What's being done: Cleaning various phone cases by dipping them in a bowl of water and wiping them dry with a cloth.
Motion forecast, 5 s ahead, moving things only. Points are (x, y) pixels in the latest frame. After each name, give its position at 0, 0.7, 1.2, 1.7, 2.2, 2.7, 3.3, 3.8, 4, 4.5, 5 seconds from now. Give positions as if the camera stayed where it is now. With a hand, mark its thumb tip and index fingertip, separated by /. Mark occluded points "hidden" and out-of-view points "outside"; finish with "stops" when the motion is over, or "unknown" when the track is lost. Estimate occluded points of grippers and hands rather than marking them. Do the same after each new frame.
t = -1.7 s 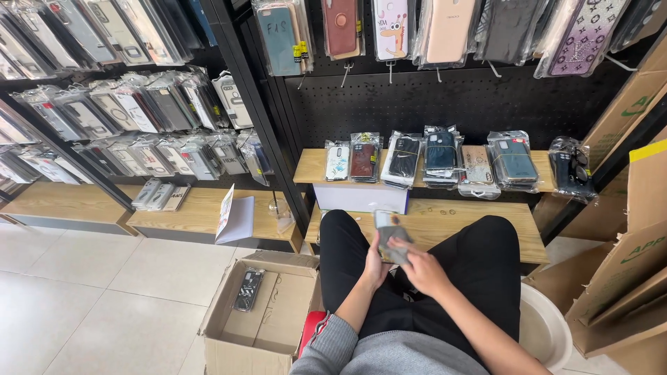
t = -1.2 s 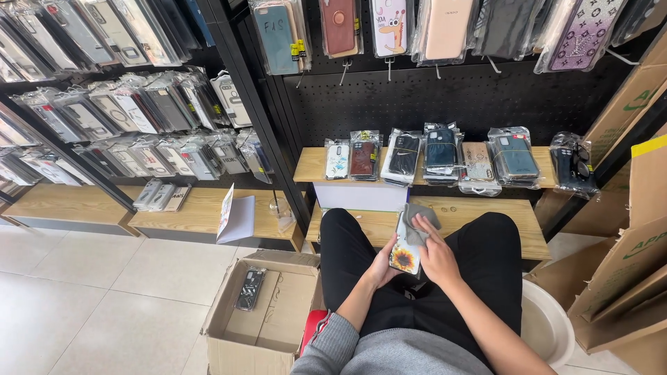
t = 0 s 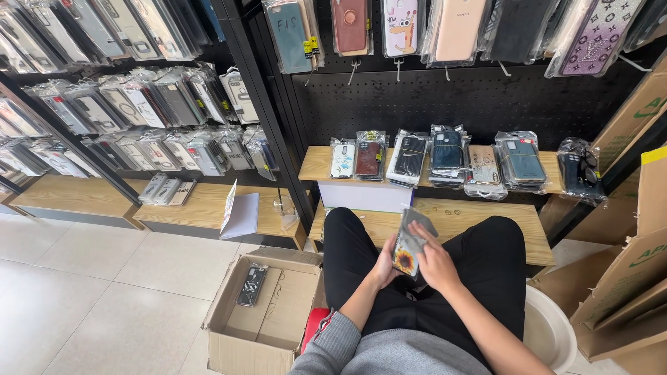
sunflower-print phone case: (409, 244) (412, 258) (393, 239) (414, 258) (417, 259) (401, 236) (412, 243) (387, 232) (407, 241) (388, 232) (409, 243)
gray cleaning cloth: (418, 230) (426, 231) (395, 249) (425, 232) (430, 232) (422, 236) (431, 227) (409, 250) (423, 228) (409, 249) (426, 228)
left hand: (394, 228)/(410, 237) (410, 226)/(428, 240) (369, 230)/(390, 234) (422, 239)/(419, 240) (428, 258)/(427, 244) (402, 231)/(392, 226) (410, 240)/(403, 230) (385, 230)/(373, 225) (404, 236)/(398, 229) (386, 231)/(377, 225) (408, 238)/(398, 230)
right hand: (419, 253)/(412, 240) (418, 247)/(417, 226) (393, 267)/(391, 271) (420, 249)/(417, 238) (433, 237)/(432, 233) (416, 243)/(423, 241) (432, 241)/(429, 250) (418, 251)/(422, 263) (426, 244)/(426, 254) (418, 252)/(423, 263) (426, 242)/(426, 251)

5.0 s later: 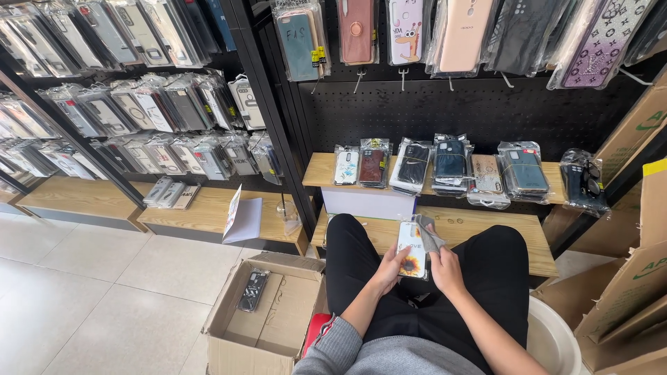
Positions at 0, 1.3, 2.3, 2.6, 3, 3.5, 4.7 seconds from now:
sunflower-print phone case: (412, 250) (425, 268) (397, 242) (416, 252) (398, 242) (413, 250) (417, 267)
gray cleaning cloth: (429, 235) (440, 240) (414, 250) (430, 236) (414, 251) (427, 240) (427, 240)
left hand: (411, 245)/(402, 238) (432, 268)/(428, 249) (396, 239)/(389, 235) (416, 249)/(409, 240) (396, 239)/(389, 234) (408, 244)/(406, 239) (419, 246)/(429, 259)
right hand: (429, 250)/(429, 259) (437, 246)/(438, 251) (414, 258)/(419, 269) (427, 247)/(429, 259) (414, 259)/(418, 268) (426, 254)/(431, 263) (424, 255)/(427, 240)

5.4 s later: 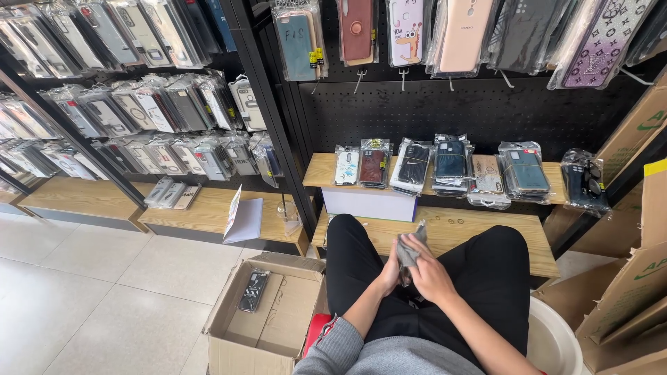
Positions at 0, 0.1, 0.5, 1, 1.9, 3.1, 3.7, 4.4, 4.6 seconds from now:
sunflower-print phone case: (405, 262) (409, 265) (413, 265) (405, 262) (409, 246) (412, 243) (419, 254) (412, 243) (412, 246)
gray cleaning cloth: (411, 248) (418, 244) (423, 243) (412, 247) (421, 248) (419, 246) (431, 234) (412, 250) (415, 246)
left hand: (399, 237)/(414, 251) (408, 241)/(417, 255) (407, 241)/(423, 255) (399, 240)/(413, 252) (406, 246)/(403, 247) (402, 239)/(403, 237) (414, 240)/(417, 239) (393, 232)/(403, 242) (398, 233)/(408, 242)
right hand: (406, 264)/(409, 264) (416, 257)/(414, 242) (421, 254)/(418, 239) (410, 260)/(404, 246) (421, 257)/(421, 253) (408, 257)/(412, 252) (426, 248)/(425, 228) (408, 267)/(407, 261) (412, 261)/(411, 252)

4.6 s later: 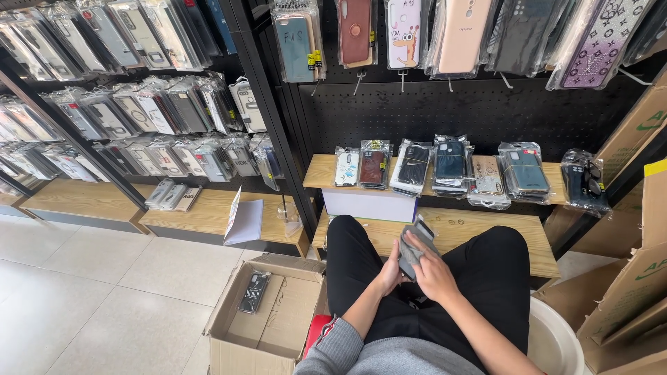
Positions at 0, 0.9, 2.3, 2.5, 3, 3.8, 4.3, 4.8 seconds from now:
sunflower-print phone case: (413, 248) (410, 261) (405, 242) (402, 243) (411, 245) (403, 241) (404, 239) (420, 251)
gray cleaning cloth: (416, 248) (418, 249) (415, 254) (413, 255) (419, 244) (426, 252) (426, 243) (446, 232)
left hand: (399, 235)/(408, 244) (401, 235)/(414, 253) (403, 244)/(391, 239) (400, 242)/(400, 242) (408, 242)/(407, 238) (400, 240)/(398, 237) (404, 240)/(397, 234) (423, 253)/(413, 244)
right hand: (412, 263)/(411, 254) (409, 262)/(405, 254) (415, 257)/(409, 248) (407, 259)/(411, 259) (416, 261)/(417, 245) (425, 250)/(428, 253) (418, 247)/(413, 261) (439, 244)/(437, 250)

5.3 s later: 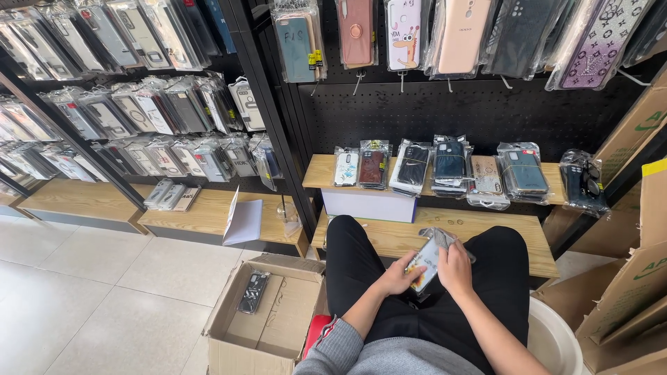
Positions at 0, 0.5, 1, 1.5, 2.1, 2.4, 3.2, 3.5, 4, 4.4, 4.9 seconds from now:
sunflower-print phone case: (426, 262) (419, 270) (419, 268) (412, 263) (413, 264) (409, 256) (410, 247) (395, 242) (410, 243) (399, 237) (399, 239)
gray cleaning cloth: (447, 241) (434, 241) (433, 238) (426, 243) (428, 243) (416, 243) (419, 241) (403, 259) (426, 234) (414, 250) (414, 249)
left hand: (428, 269)/(424, 258) (422, 267)/(419, 263) (423, 261)/(422, 254) (402, 239)/(417, 248) (411, 241)/(419, 249) (400, 236)/(409, 244) (407, 239)/(404, 235) (384, 234)/(379, 229) (397, 240)/(401, 235) (388, 236)/(391, 234) (389, 236)/(390, 237)
right hand: (440, 245)/(444, 242) (418, 257)/(411, 240) (428, 254)/(430, 234) (420, 258)/(417, 243) (424, 256)/(423, 240) (414, 256)/(407, 243) (419, 262)/(411, 243) (399, 267)/(408, 278) (428, 250)/(425, 259) (420, 258)/(423, 271) (418, 261)/(420, 272)

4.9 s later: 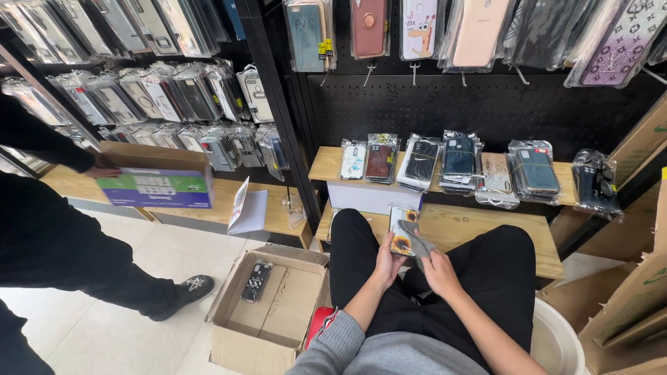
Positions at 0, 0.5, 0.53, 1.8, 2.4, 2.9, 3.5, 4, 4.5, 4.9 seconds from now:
sunflower-print phone case: (403, 231) (407, 231) (406, 231) (423, 253) (419, 255) (405, 231) (412, 234) (415, 239) (417, 250) (417, 252)
gray cleaning cloth: (419, 242) (417, 235) (414, 237) (439, 229) (426, 234) (406, 245) (413, 239) (419, 236) (427, 231) (426, 231)
left hand: (394, 228)/(395, 229) (398, 228)/(396, 227) (397, 229)/(395, 227) (416, 234)/(425, 239) (418, 232)/(420, 240) (386, 225)/(400, 232) (397, 232)/(410, 234) (402, 233)/(413, 235) (409, 231)/(419, 236) (408, 230)/(421, 234)
right hand: (423, 254)/(424, 265) (414, 250)/(419, 263) (413, 250)/(418, 262) (429, 242)/(429, 241) (421, 249)/(416, 233) (402, 254)/(406, 266) (412, 256)/(403, 242) (415, 253)/(408, 237) (421, 247)/(415, 231) (419, 242)/(416, 238)

